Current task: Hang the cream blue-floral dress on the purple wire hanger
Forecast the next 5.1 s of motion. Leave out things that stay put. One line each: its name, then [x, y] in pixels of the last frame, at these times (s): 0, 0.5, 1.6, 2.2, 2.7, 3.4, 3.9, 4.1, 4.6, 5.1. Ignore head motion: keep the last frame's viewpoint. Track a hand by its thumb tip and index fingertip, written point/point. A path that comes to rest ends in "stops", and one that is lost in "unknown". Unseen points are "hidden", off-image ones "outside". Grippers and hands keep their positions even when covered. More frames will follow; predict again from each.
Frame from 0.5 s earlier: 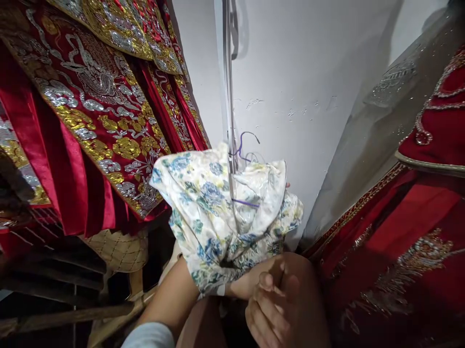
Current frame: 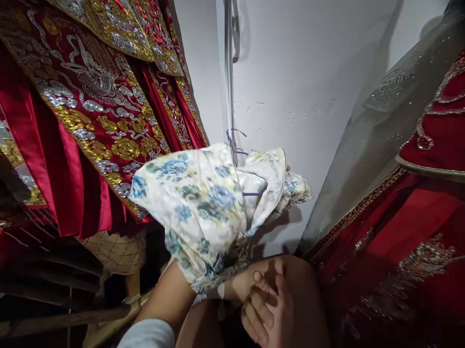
cream blue-floral dress: hidden [220, 219] [235, 210] [229, 219] [228, 215] [243, 248] [256, 258] [241, 237] [222, 227] [230, 227]
right hand: [274, 274]/[255, 277] [242, 238]/[243, 246] unknown

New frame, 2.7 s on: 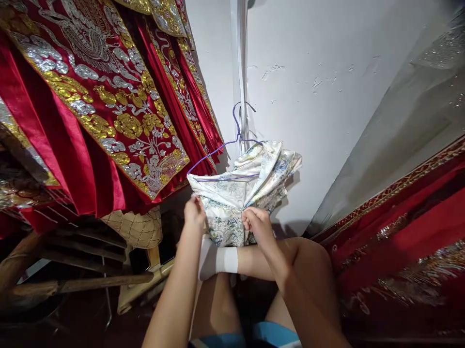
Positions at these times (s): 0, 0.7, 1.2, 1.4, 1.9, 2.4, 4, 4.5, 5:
cream blue-floral dress: [240, 198] [258, 231] [271, 240] [254, 220] [234, 209] [242, 209] [249, 201] [265, 182] [180, 242]
purple wire hanger: [238, 157] [238, 157] [238, 157] [238, 157] [238, 157] [238, 157] [238, 157] [243, 137] [251, 142]
left hand: [202, 183]/[203, 192] [251, 202]/[259, 191] [257, 242]/[248, 235] [219, 217]/[214, 215] [188, 193]/[192, 188] [197, 179]/[207, 173] [200, 163]/[198, 174] [215, 146]/[216, 157] unknown
right hand: [246, 215]/[245, 224] [256, 212]/[252, 215] [280, 241]/[287, 240] [279, 194]/[271, 194] [267, 180]/[263, 181] [274, 184]/[273, 187] [305, 160]/[292, 164] [331, 107]/[298, 113] [253, 223]/[241, 171]

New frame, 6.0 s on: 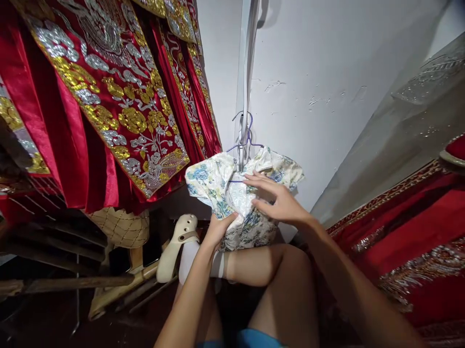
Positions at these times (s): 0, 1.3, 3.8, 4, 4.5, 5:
cream blue-floral dress: [243, 198] [226, 197] [258, 241] [253, 242] [240, 220] [245, 211]
left hand: [238, 213]/[230, 201] [227, 238]/[219, 230] [268, 221]/[272, 216] [251, 208]/[256, 209] [218, 208]/[207, 221] [196, 176]/[204, 177]
right hand: [257, 199]/[247, 181] [240, 237]/[241, 250] [244, 205]/[246, 214] [249, 223]/[247, 223] [264, 174]/[257, 171] [278, 180]/[281, 187]

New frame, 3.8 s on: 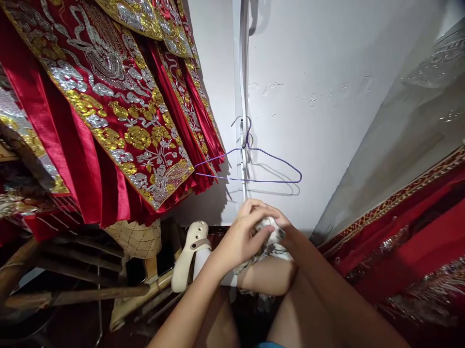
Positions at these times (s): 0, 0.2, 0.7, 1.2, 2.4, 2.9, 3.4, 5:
cream blue-floral dress: [267, 246] [262, 247] [248, 225] [253, 215] [264, 205] [258, 206] [274, 203] [238, 211]
purple wire hanger: [246, 164] [246, 164] [246, 164] [246, 164] [246, 164] [246, 164] [267, 149] [237, 168]
left hand: [275, 226]/[280, 220] [257, 212]/[263, 213] [225, 214]/[215, 228] [201, 183]/[209, 183] [211, 158]/[205, 159] [208, 174]/[205, 178] [213, 163]/[216, 162] unknown
right hand: [251, 209]/[254, 218] [256, 228]/[255, 228] [269, 176]/[262, 173] [283, 181]/[288, 188] [303, 164]/[300, 171] unknown

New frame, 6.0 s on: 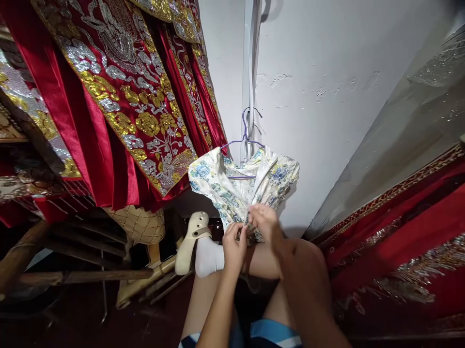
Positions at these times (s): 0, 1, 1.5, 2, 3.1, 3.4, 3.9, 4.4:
cream blue-floral dress: [243, 191] [224, 195] [268, 194] [263, 271] [230, 206] [241, 204] [259, 193] [259, 197]
left hand: [246, 228]/[249, 232] [182, 160]/[185, 161] [245, 205]/[244, 210] [264, 231]/[271, 228] [200, 185]/[202, 185] [211, 154]/[220, 152] [208, 147]/[207, 145] [217, 155]/[211, 162]
right hand: [246, 204]/[249, 214] [242, 198]/[247, 204] [257, 208]/[253, 217] [258, 267]/[267, 258] [268, 176]/[272, 182] [280, 184]/[275, 164] [308, 151]/[311, 157] [314, 152]/[293, 160]

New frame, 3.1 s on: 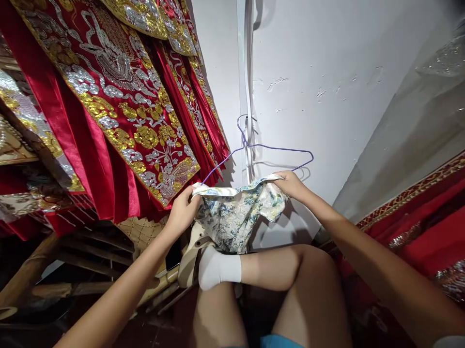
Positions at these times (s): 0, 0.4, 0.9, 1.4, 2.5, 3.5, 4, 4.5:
cream blue-floral dress: [234, 213] [245, 211] [263, 199] [263, 203] [262, 195] [238, 203] [253, 201] [247, 193]
purple wire hanger: [253, 162] [253, 162] [253, 162] [253, 162] [269, 147] [252, 154] stops
left hand: [201, 193]/[204, 193] [211, 163]/[220, 160] [208, 155]/[207, 153] [217, 163]/[212, 170] unknown
right hand: [271, 181]/[275, 187] [284, 189]/[277, 169] [311, 154]/[315, 160] [318, 154]/[296, 163] [333, 165]/[329, 168] [259, 234]/[260, 249] [259, 179]/[261, 182] [240, 241]/[238, 248]

